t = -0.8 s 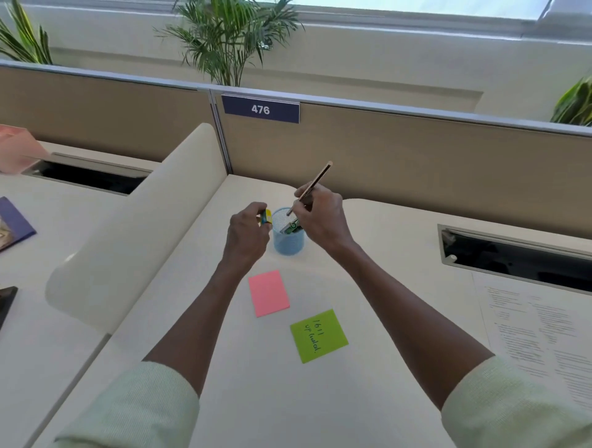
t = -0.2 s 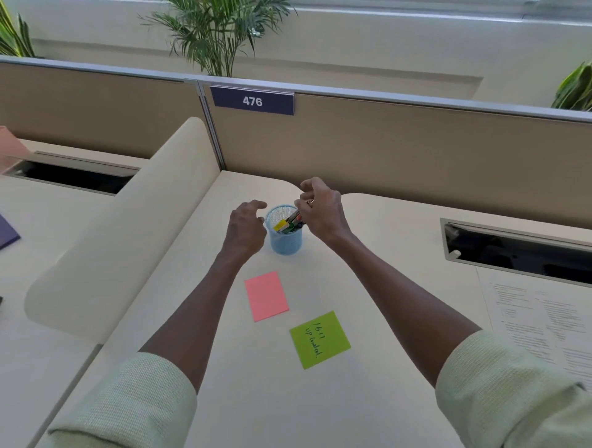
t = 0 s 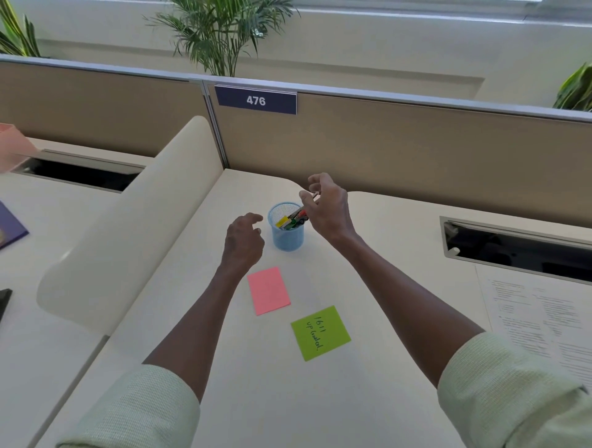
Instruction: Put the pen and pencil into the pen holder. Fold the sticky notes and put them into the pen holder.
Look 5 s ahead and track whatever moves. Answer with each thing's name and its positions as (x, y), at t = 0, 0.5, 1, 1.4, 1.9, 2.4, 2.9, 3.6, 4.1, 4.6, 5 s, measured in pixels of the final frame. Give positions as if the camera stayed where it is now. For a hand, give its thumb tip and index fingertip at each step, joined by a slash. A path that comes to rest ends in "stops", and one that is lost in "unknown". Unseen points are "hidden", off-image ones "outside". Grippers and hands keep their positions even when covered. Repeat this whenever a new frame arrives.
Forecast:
pink sticky note: (268, 290) (272, 290) (266, 313) (283, 338) (308, 348) (317, 369) (318, 344) (320, 309) hidden hidden hidden
green sticky note with handwriting: (320, 333) (320, 333) (322, 337) (335, 342) (329, 329) (314, 343) (324, 320) (322, 327) (318, 324) (332, 229) (316, 205)
left hand: (254, 233)/(259, 218) (271, 298)/(258, 277) (264, 321)/(258, 304) (281, 346)/(271, 329) (303, 354)/(284, 338) (300, 353)/(301, 354) (306, 326)/(309, 322) (300, 323)/(313, 318) (303, 320)/(316, 312) (295, 258)/(260, 219) (307, 241)/(263, 200)
right hand: (305, 192)/(311, 182) (321, 262)/(325, 263) (329, 359)/(325, 315) (331, 357)/(343, 322) (334, 326)/(340, 315) (329, 345)/(333, 336) (333, 324)/(337, 310) (340, 323)/(332, 309) (336, 318)/(328, 316) (353, 229)/(349, 228) (329, 205)/(323, 206)

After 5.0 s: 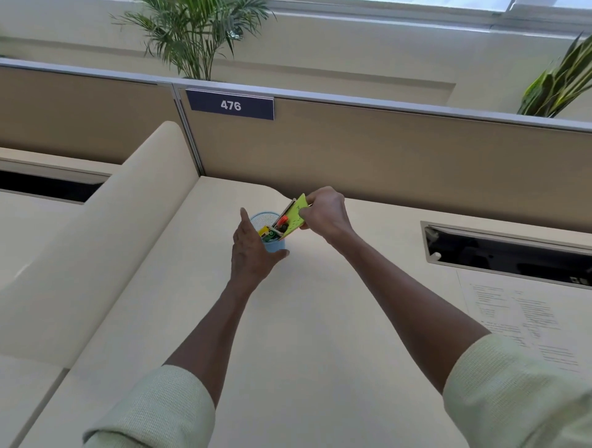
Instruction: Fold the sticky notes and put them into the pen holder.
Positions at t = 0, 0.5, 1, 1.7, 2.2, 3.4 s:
pink sticky note: hidden (280, 232) (278, 235) (271, 235) stops
green sticky note with handwriting: (296, 215) (283, 210) (280, 217) hidden hidden (271, 233)
left hand: (289, 253)/(241, 211) (280, 242)/(236, 212) stops
right hand: (310, 215)/(303, 217) (290, 214)/(289, 218) (293, 214)/(287, 216) (278, 220)/(286, 214) (277, 225)/(279, 217) (281, 231)/(293, 227)

